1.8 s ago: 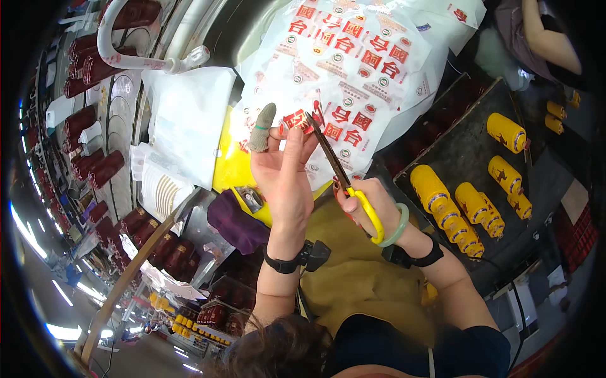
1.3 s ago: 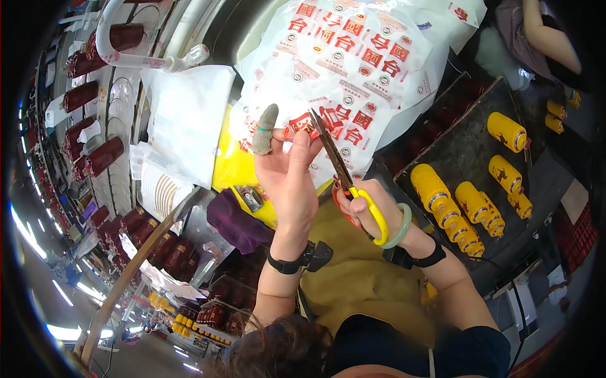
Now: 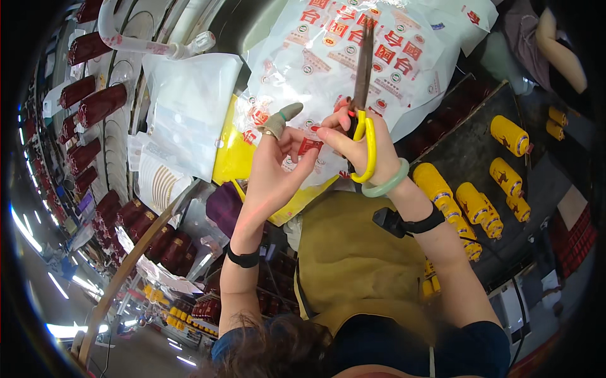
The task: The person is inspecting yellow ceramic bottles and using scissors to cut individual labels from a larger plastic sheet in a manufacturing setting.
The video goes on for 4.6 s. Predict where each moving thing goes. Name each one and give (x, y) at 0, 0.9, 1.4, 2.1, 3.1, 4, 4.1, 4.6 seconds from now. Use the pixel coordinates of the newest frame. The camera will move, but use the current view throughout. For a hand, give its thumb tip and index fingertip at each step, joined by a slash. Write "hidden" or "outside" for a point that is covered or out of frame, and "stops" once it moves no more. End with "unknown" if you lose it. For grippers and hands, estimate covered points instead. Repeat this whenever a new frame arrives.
yellow and red handled scissors: (359, 112) (358, 174) (355, 171) (352, 167) (308, 97) (288, 89) (289, 89) (384, 119)
small red printed label: (310, 146) (294, 133) (297, 135) (295, 138) (273, 134) (254, 134) (258, 135) (344, 139)
left hand: (310, 152)/(300, 112) (300, 142)/(281, 94) (304, 143)/(287, 94) (304, 144)/(286, 93) (274, 136)/(258, 109) (258, 137)/(226, 116) (261, 139)/(225, 118) (351, 148)/(329, 107)
right hand: (323, 137)/(348, 131) (353, 205)/(370, 191) (348, 198)/(366, 191) (344, 190)/(366, 191) (295, 124)/(298, 122) (292, 109)/(304, 97) (294, 110)/(305, 98) (373, 140)/(383, 133)

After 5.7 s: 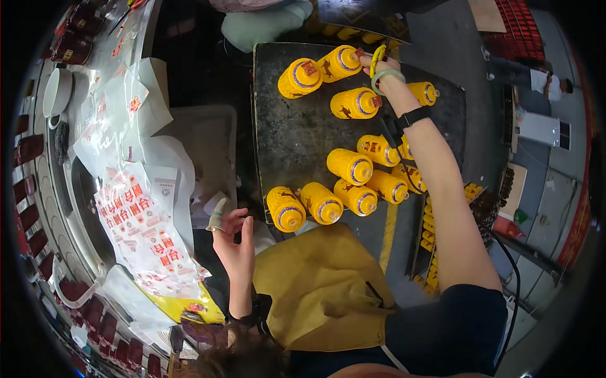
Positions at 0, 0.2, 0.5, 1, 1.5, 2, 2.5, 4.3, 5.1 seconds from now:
yellow and red handled scissors: (378, 57) (376, 55) (372, 54) (398, 80) (271, 184) (198, 256) (190, 269) (186, 286) (175, 291)
small red printed label: (110, 218) (110, 218) (110, 218) (110, 218) (110, 218) (113, 208) (103, 239) (140, 288) (147, 288)
left hand: (248, 221)/(225, 201) (248, 221)/(225, 203) (246, 221)/(227, 204) (209, 238)/(186, 228) (119, 232)/(104, 233) (112, 215)/(107, 213) (104, 241)/(98, 236) (143, 293)/(134, 269) (150, 287)/(141, 271)
right hand: (359, 59)/(369, 57) (360, 56)/(368, 55) (359, 55)/(367, 56) (385, 64)/(382, 66) (262, 194)/(266, 197) (198, 290)/(209, 256) (197, 300)/(190, 265) (186, 307)/(203, 292) (168, 305)/(200, 297)

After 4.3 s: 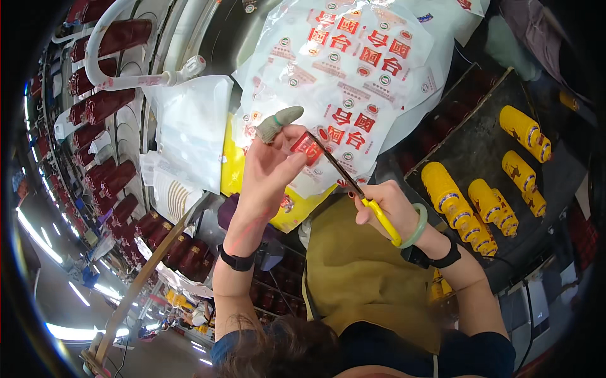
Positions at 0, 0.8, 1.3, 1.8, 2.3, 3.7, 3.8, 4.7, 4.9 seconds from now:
yellow and red handled scissors: (358, 192) (355, 192) (353, 195) (357, 194) (334, 159) (366, 194) (365, 194) (349, 184) (347, 185)
small red printed label: (307, 147) (307, 153) (303, 156) (305, 162) hidden (311, 125) (313, 125) (300, 131) (300, 131)
left hand: (303, 158)/(297, 110) (311, 155)/(301, 119) (307, 160)/(299, 123) (308, 161)/(300, 123) (275, 148)/(257, 128) (306, 133)/(295, 107) (307, 133)/(296, 107) (296, 137)/(284, 114) (295, 139)/(283, 114)
right hand: (345, 219)/(365, 210) (366, 214)/(364, 216) (347, 220)/(361, 215) (348, 213)/(364, 215) (339, 140)/(334, 185) (354, 229)/(370, 214) (353, 231)/(370, 216) (337, 212)/(357, 207) (338, 216)/(356, 209)

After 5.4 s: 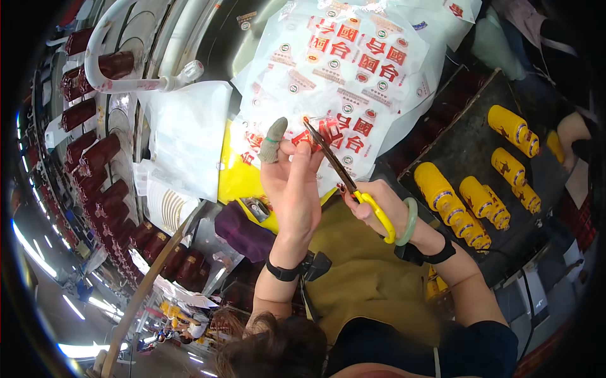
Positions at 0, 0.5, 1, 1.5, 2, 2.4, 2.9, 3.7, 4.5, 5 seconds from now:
yellow and red handled scissors: (351, 186) (349, 186) (347, 184) (337, 178) (336, 158) (371, 145) (436, 181) (534, 199) (527, 200) (521, 213)
small red printed label: (305, 140) (302, 142) (298, 143) (283, 146) (268, 133) (279, 150) (417, 191) (536, 185) (538, 186) hidden
left hand: (304, 147)/(283, 121) (301, 147)/(278, 121) (296, 148)/(276, 120) (282, 144)/(261, 120) (269, 133)/(257, 116) (276, 152)/(258, 131) (404, 195)/(398, 154) (458, 197)/(463, 168) (461, 192)/(467, 165) (445, 183)/(447, 153)
right hand: (358, 207)/(356, 209) (355, 207)/(351, 205) (346, 206)/(356, 210) (335, 197)/(347, 203) (340, 151)/(346, 187) (334, 167)/(356, 166) (414, 194)/(422, 196) (538, 182)/(530, 187) (533, 201)/(530, 193) (524, 200)/(520, 204)

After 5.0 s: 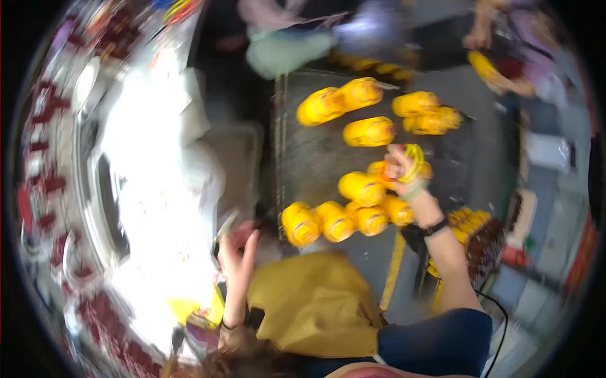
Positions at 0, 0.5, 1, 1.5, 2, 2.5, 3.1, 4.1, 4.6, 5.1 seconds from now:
yellow and red handled scissors: (405, 159) (263, 234) (230, 251) (215, 258) (214, 281) (212, 277) (209, 276) (211, 276) (199, 268) (209, 255)
small red printed label: (138, 212) (138, 212) (139, 215) (120, 228) (156, 263) (165, 264) (160, 269) (163, 273) (167, 273) (164, 279)
left hand: (253, 237)/(235, 218) (145, 236)/(130, 234) (139, 220)/(131, 218) (120, 228)/(114, 225) (155, 265)/(151, 251) (164, 267)/(157, 254) (167, 268)/(150, 257) (170, 274)/(151, 255) (171, 269)/(157, 254) (175, 281)/(154, 270)
right hand: (395, 147)/(396, 153) (257, 252)/(261, 246) (237, 279)/(238, 245) (217, 287)/(214, 251) (213, 303)/(221, 282) (210, 295)/(219, 282) (206, 294)/(221, 279) (210, 290)/(218, 283) (196, 285)/(211, 277) (206, 279)/(211, 266)

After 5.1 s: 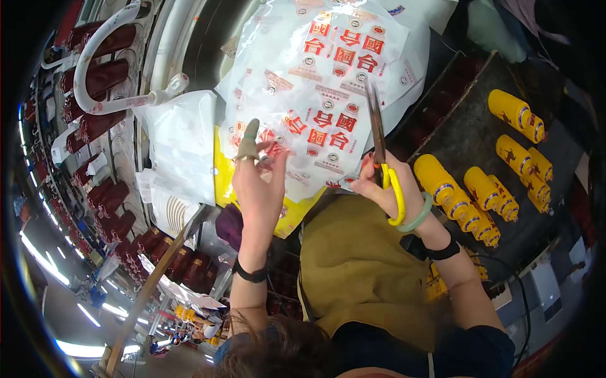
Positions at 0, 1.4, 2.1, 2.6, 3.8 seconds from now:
yellow and red handled scissors: (381, 159) (389, 134) (366, 112) (348, 179) (331, 200)
small red printed label: (274, 149) (314, 160) (292, 157) (270, 158) (279, 156)
left hand: (280, 158)/(258, 126) (313, 167)/(288, 139) (289, 164)/(271, 139) (268, 164)/(253, 144) (274, 166)/(256, 140)
right hand: (352, 186)/(369, 172) (342, 159)/(362, 153) (314, 147)/(333, 124) (328, 214)/(346, 176) (319, 226)/(336, 214)

